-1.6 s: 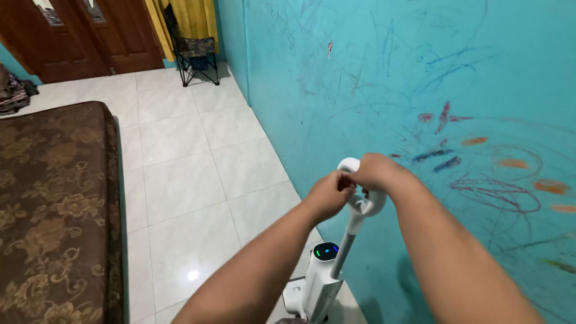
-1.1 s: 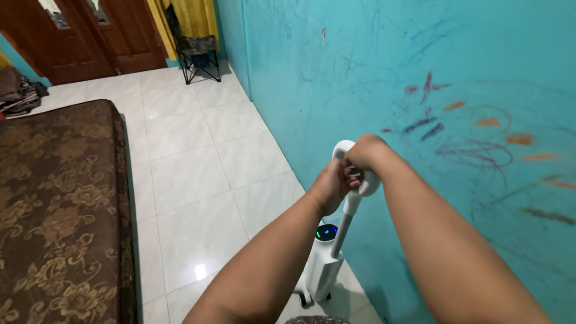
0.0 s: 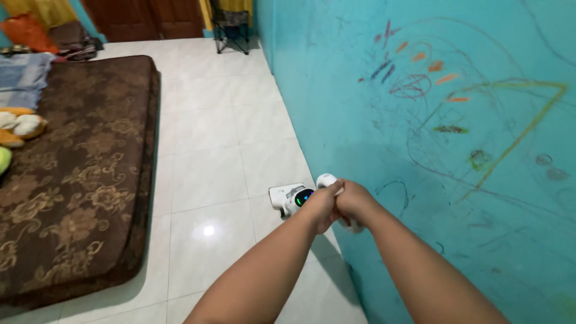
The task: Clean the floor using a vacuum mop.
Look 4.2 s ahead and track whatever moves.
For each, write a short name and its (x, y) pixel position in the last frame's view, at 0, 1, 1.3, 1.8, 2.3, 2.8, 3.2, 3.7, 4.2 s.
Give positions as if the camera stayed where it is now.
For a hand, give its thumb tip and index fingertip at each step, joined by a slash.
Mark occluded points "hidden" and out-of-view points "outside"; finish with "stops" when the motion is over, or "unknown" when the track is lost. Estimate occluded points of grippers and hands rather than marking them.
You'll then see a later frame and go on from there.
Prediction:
white upright vacuum mop: (306, 198) (260, 121) (239, 95) (212, 58) (191, 26) (180, 7) outside outside outside
left hand: (340, 179)/(350, 190) (287, 100)/(295, 110) (260, 78)/(267, 87) (228, 43)/(237, 52) (202, 14)/(208, 22) outside/(195, 2) outside outside outside
right hand: (332, 200)/(330, 198) (288, 117)/(284, 115) (259, 88)/(257, 89) (228, 51)/(224, 53) (203, 25)/(201, 28) (189, 5)/(190, 10) outside outside outside

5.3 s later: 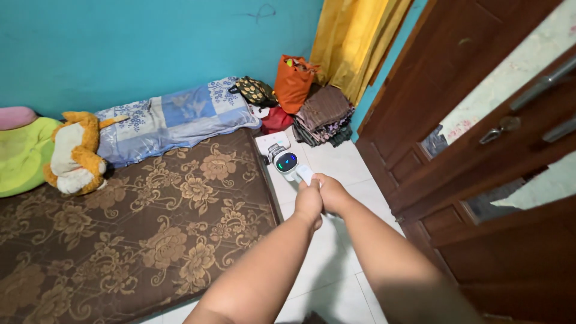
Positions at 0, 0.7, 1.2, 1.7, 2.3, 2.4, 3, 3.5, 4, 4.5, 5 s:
white upright vacuum mop: (287, 164) (292, 182) (317, 258) outside outside outside (308, 186) (298, 154) (318, 189) (355, 306) outside
left hand: (314, 177)/(317, 178) (325, 186)/(328, 191) (359, 242)/(367, 250) outside (386, 309)/outside (378, 295)/outside (334, 187)/(341, 186) (322, 162)/(327, 163) (346, 182)/(353, 182) (396, 268)/(412, 280) outside
right hand: (312, 180)/(306, 185) (321, 191)/(312, 197) (345, 261)/(339, 268) outside outside (370, 319)/(371, 320) (328, 196)/(326, 191) (316, 171)/(315, 166) (342, 195)/(339, 192) (393, 296)/(383, 294) outside

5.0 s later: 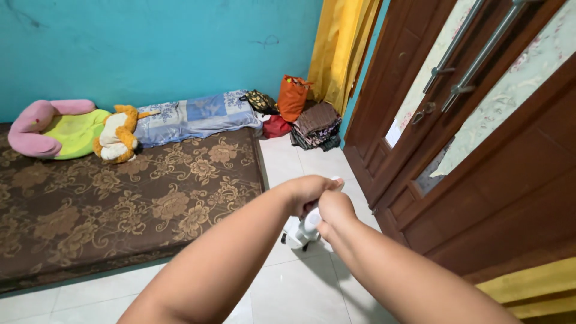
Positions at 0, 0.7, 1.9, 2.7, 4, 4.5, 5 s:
white upright vacuum mop: (306, 227) (318, 148) (343, 161) (384, 246) (383, 158) (380, 142) (381, 127)
left hand: (344, 182)/(325, 195) (335, 145)/(339, 155) (363, 150)/(371, 154) (428, 188)/(422, 209) (407, 146)/(417, 155) (398, 134)/(407, 140) (396, 128)/(400, 130)
right hand: (322, 191)/(314, 189) (329, 154)/(328, 154) (358, 159)/(357, 164) (408, 200)/(399, 204) (405, 154)/(401, 157) (395, 140)/(395, 145) (393, 134)/(392, 138)

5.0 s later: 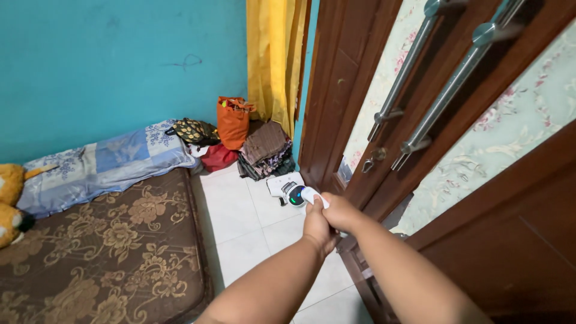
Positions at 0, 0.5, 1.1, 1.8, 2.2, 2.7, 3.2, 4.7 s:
white upright vacuum mop: (297, 194) (284, 213) outside outside outside (228, 300) outside outside
left hand: (315, 196)/(322, 194) (306, 198)/(317, 206) (254, 289)/(257, 317) outside outside outside outside outside
right hand: (312, 205)/(313, 206) (302, 213)/(296, 216) (236, 305)/(230, 307) outside outside outside/(219, 315) outside outside

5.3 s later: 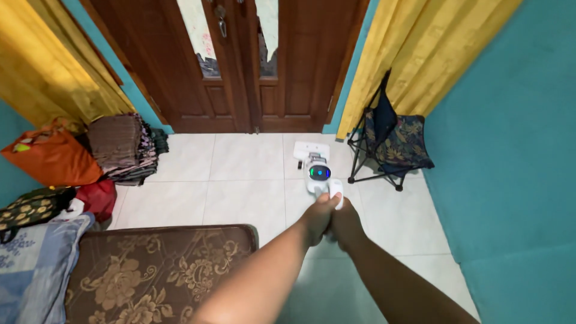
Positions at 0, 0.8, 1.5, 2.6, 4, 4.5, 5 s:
white upright vacuum mop: (320, 174) (320, 174) (366, 299) (333, 210) (361, 224) outside outside
left hand: (338, 194)/(342, 199) (340, 199)/(345, 201) (421, 293)/(426, 315) (376, 218)/(376, 231) (398, 222)/(418, 241) outside (489, 274)/(488, 297)
right hand: (328, 203)/(324, 206) (330, 208)/(331, 212) outside (352, 229)/(349, 234) (393, 251)/(398, 252) outside (465, 306)/(461, 323)

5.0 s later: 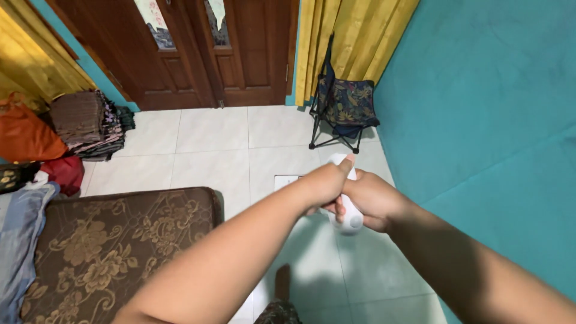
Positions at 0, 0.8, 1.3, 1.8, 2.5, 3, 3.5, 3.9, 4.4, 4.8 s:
white upright vacuum mop: (344, 209) (289, 102) (295, 101) (301, 95) (306, 102) (325, 133) (381, 206) (427, 254) (435, 203) (427, 155)
left hand: (351, 157)/(360, 182) (315, 95)/(316, 117) (317, 100)/(319, 115) (324, 107)/(325, 122) (331, 113)/(327, 131) (359, 131)/(367, 138) (439, 181)/(455, 201) (501, 217)/(478, 251) (469, 165)/(458, 191) (440, 123)/(446, 139)
right hand: (329, 179)/(328, 192) (299, 112)/(298, 112) (304, 117)/(303, 116) (313, 122)/(313, 120) (321, 131)/(319, 127) (354, 141)/(353, 148) (436, 208)/(438, 223) (457, 226)/(446, 230) (431, 176)/(424, 185) (440, 141)/(436, 148)

